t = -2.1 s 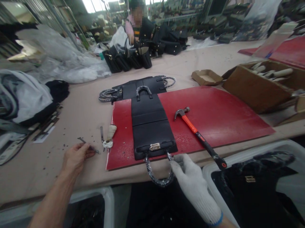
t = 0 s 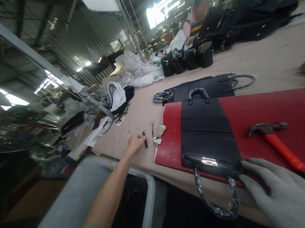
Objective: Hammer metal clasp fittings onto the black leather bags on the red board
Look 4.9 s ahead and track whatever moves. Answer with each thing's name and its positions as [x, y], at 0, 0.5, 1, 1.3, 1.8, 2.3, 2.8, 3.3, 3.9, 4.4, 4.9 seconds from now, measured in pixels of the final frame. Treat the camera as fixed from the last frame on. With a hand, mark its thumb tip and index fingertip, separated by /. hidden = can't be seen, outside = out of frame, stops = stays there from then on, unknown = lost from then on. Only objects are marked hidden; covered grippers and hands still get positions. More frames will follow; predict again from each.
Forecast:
tape-wrapped punch tool: [160, 133] [160, 133] [160, 133] [160, 133] [159, 135] [174, 136] [215, 153] [217, 155] [235, 197] [242, 204] [212, 170]
right hand: [246, 174]/[243, 165] [248, 175]/[245, 166] [249, 176]/[245, 166] [247, 173]/[244, 164] [248, 177]/[245, 166] [249, 179]/[245, 166] [252, 177]/[247, 166] [252, 179]/[246, 166] [249, 175]/[245, 164] [247, 173]/[244, 163] [249, 176]/[245, 165]

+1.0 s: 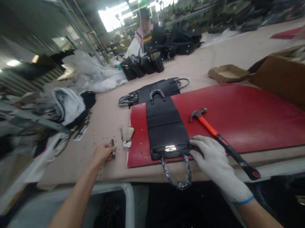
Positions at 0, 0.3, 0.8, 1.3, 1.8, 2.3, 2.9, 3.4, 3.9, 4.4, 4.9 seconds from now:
tape-wrapped punch tool: [129, 136] [129, 136] [128, 137] [139, 135] [171, 139] [172, 140] [184, 167] [190, 170] [170, 153] [173, 146] [174, 145]

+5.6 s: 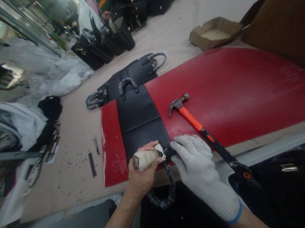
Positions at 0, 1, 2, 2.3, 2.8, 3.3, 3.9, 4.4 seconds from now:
tape-wrapped punch tool: [147, 158] [145, 152] [142, 150] [142, 156] [146, 157] [148, 163] [150, 161] [153, 162]
left hand: [160, 157]/[155, 151] [158, 151]/[153, 147] [157, 149]/[152, 143] [159, 153]/[154, 147] [159, 154]/[156, 147] [162, 156]/[158, 150] [162, 154]/[161, 151] [165, 153]/[165, 150]
right hand: [176, 154]/[171, 144] [187, 167]/[177, 162] [185, 170]/[173, 162] [184, 170]/[172, 162] [185, 170]/[172, 162] [186, 170]/[172, 161] [187, 170]/[174, 162] [208, 144]/[204, 128]

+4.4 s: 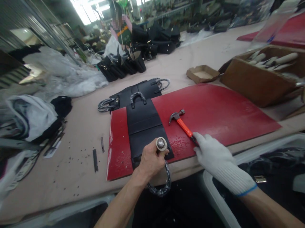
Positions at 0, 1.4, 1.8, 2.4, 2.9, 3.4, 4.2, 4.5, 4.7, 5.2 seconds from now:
claw hammer with orange and black handle: [193, 137] hidden [211, 137] [195, 136] stops
tape-wrapped punch tool: [162, 146] [164, 143] [165, 143] [138, 135] [76, 160] stops
left hand: [165, 150]/[166, 147] [166, 150]/[166, 149] [166, 150]/[167, 148] [146, 135]/[147, 137] [82, 161]/[76, 169] [133, 157]/[134, 156] [140, 160]/[144, 159] [134, 166]/[141, 167] [134, 168]/[141, 165] [136, 168]/[142, 162]

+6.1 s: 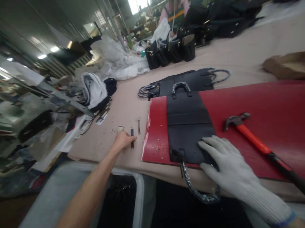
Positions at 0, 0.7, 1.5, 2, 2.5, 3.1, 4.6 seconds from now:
claw hammer with orange and black handle: [268, 154] [268, 154] [268, 154] [268, 154] [268, 154] [268, 154] [287, 176]
flat dark metal punch: [132, 137] [144, 137] [157, 144] [176, 150] [177, 151] [181, 150] [183, 145]
left hand: [135, 137]/[131, 141] [148, 137]/[142, 134] [163, 145]/[159, 143] [182, 151]/[181, 149] [183, 154]/[182, 150] [186, 151]/[188, 150] [188, 151]/[191, 150]
right hand: [205, 161]/[200, 144] [206, 163]/[199, 145] [205, 162]/[200, 145] [205, 164]/[199, 144] [207, 163]/[200, 144] [207, 164]/[200, 145] [267, 166]/[266, 170]

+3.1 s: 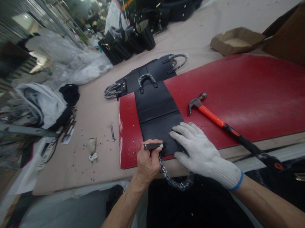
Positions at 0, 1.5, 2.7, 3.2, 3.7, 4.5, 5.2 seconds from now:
claw hammer with orange and black handle: [225, 127] [230, 149] [209, 136] [221, 144] [217, 134] [216, 129] [233, 134]
flat dark metal punch: [152, 146] [154, 141] [158, 143] [158, 144] [155, 150] [154, 143] [161, 140]
left hand: [157, 146]/[159, 144] [159, 144]/[162, 143] [161, 145]/[164, 144] [161, 145]/[163, 144] [159, 148]/[161, 146] [158, 144]/[161, 143] [163, 145]/[165, 143]
right hand: [180, 150]/[170, 134] [215, 143]/[218, 145] [201, 132]/[207, 139] [206, 136]/[212, 146] [207, 128]/[212, 137] [206, 124]/[212, 135] [219, 131]/[217, 136]

